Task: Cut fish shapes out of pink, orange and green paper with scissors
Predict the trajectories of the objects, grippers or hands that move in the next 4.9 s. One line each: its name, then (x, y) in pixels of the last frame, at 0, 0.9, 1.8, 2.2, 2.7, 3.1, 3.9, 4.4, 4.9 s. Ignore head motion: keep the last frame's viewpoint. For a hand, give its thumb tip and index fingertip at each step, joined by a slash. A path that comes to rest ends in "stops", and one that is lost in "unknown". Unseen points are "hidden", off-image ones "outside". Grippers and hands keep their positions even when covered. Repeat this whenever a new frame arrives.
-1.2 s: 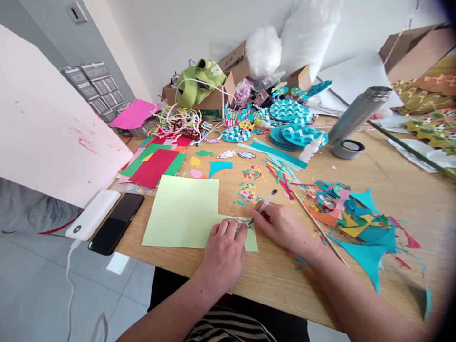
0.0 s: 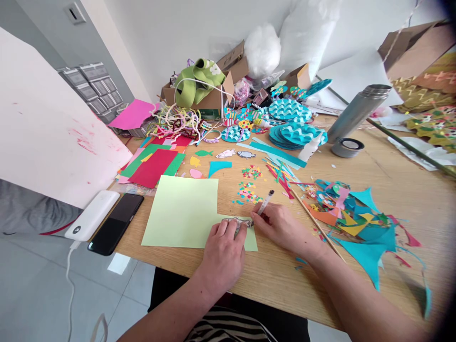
clear pen with black tip: (263, 206) (274, 201) (248, 226) (248, 226) (251, 225) (253, 226) stops
left hand: (241, 241)/(247, 225) (223, 232)/(243, 212) (221, 224)/(237, 206) (220, 222)/(236, 207) (222, 226)/(234, 222) (224, 228)/(232, 227) (223, 231)/(233, 228) (220, 233)/(232, 230) (230, 228)/(232, 228)
right hand: (253, 213)/(258, 225) (255, 208)/(255, 212) (233, 228)/(230, 230) (233, 228)/(228, 228) (237, 228)/(232, 230) (239, 229)/(235, 230) (240, 229)/(237, 232) (243, 230)/(239, 234) (243, 230)/(241, 234)

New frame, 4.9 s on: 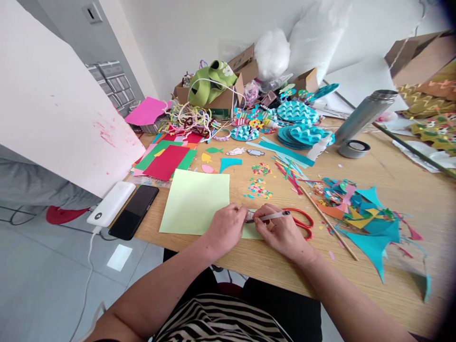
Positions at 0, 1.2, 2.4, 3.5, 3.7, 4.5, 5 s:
clear pen with black tip: (270, 217) (273, 215) (271, 214) (273, 214) (272, 215) (273, 211) (277, 208)
right hand: (257, 219)/(256, 223) (260, 218)/(257, 224) (258, 216)/(256, 221) (259, 215)/(258, 221) (258, 215)/(257, 221) (261, 214)/(260, 220) (263, 211)/(263, 218)

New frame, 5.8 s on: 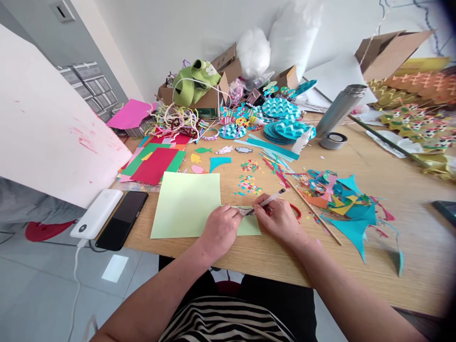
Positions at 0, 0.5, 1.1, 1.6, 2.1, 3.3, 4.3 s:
clear pen with black tip: (266, 201) (266, 202) (268, 201) (269, 202) (271, 200) (274, 198) (280, 197)
left hand: (237, 219)/(242, 220) (237, 219)/(241, 221) (239, 219)/(244, 217) (244, 219)/(246, 215) (243, 219)/(245, 216) (244, 220)/(249, 214) (244, 221)/(249, 214)
right hand: (256, 206)/(256, 212) (258, 206)/(256, 212) (258, 205)/(257, 211) (260, 206)/(259, 213) (261, 206)/(259, 211) (264, 204)/(264, 210) (266, 199)/(262, 204)

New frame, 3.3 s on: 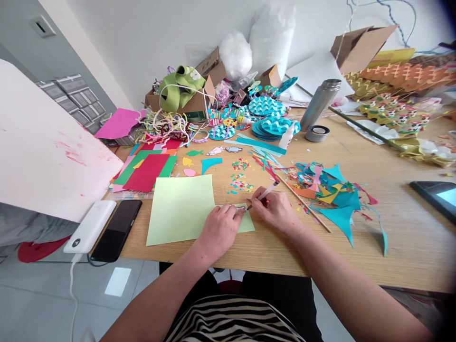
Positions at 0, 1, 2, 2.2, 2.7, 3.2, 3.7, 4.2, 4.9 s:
clear pen with black tip: (264, 194) (269, 192) (227, 191) (222, 190) (224, 191) (224, 191) (222, 192) (242, 178) (243, 222)
left hand: (237, 218)/(242, 211) (237, 219)/(242, 211) (252, 234)/(238, 217) (253, 234)/(237, 215) (253, 235)/(238, 215) (252, 235)/(238, 215) (252, 235)/(239, 216) (243, 231)/(237, 217) (226, 215)/(231, 205)
right hand: (255, 200)/(255, 206) (255, 196)/(252, 200) (219, 187)/(224, 197) (211, 190)/(219, 200) (216, 193)/(223, 203) (215, 195)/(222, 205) (215, 198)/(221, 207) (225, 181)/(228, 187) (229, 223)/(228, 225)

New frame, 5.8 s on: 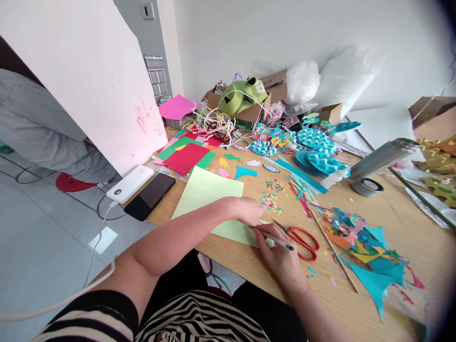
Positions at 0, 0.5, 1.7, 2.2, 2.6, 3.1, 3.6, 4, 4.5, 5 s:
clear pen with black tip: (272, 237) (274, 239) (270, 238) (315, 246) (279, 236) (277, 239) (277, 241) (273, 238) (273, 242) (274, 244)
left hand: (254, 222)/(261, 217) (258, 225)/(261, 218) (254, 221)/(258, 218) (259, 223)/(259, 218) (250, 221)/(263, 218) (234, 221)/(245, 209) (234, 231)/(246, 220) (234, 233)/(245, 222) (238, 233)/(244, 219) (254, 234)/(253, 228)
right hand: (258, 231)/(255, 231) (260, 232)/(258, 235) (256, 230)/(253, 230) (295, 230)/(290, 222) (270, 232)/(261, 222) (269, 231)/(260, 226) (269, 232)/(263, 228) (271, 233)/(262, 227) (268, 234)/(263, 230) (266, 233)/(262, 229)

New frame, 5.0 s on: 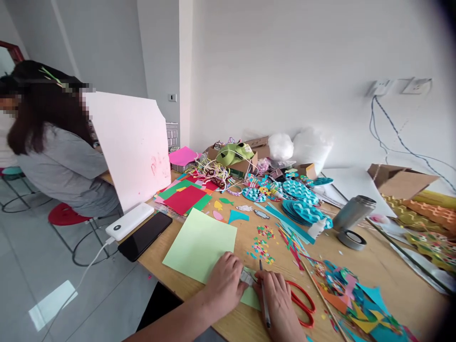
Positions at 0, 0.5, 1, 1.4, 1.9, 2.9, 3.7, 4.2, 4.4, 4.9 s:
clear pen with black tip: (264, 296) (264, 275) (270, 208) (270, 210) (291, 277) (301, 284) stops
light green paper sheet: (202, 247) (202, 247) (202, 247) (202, 247) (202, 247) (202, 247) (227, 277) (219, 282) (213, 279) (224, 194)
white paper fish template: (248, 276) (253, 274) (263, 208) (260, 211) stops
red-handled scissors: (299, 301) (299, 301) (299, 301) (299, 301) (299, 301) (299, 301) (299, 301) (299, 301) (289, 294) (291, 295)
left hand: (244, 285)/(244, 276) (245, 280)/(246, 264) (245, 277)/(246, 267) (242, 277)/(246, 269) (230, 297)/(235, 284) (226, 317)/(228, 298) (195, 271)/(214, 285) (211, 305)/(216, 295) (206, 297)/(213, 289) (217, 224)/(222, 210)
right hand: (257, 285)/(253, 279) (267, 280)/(265, 281) (272, 211)/(272, 210) (267, 211)/(268, 210) (296, 297)/(284, 282) (267, 307)/(259, 306) unknown

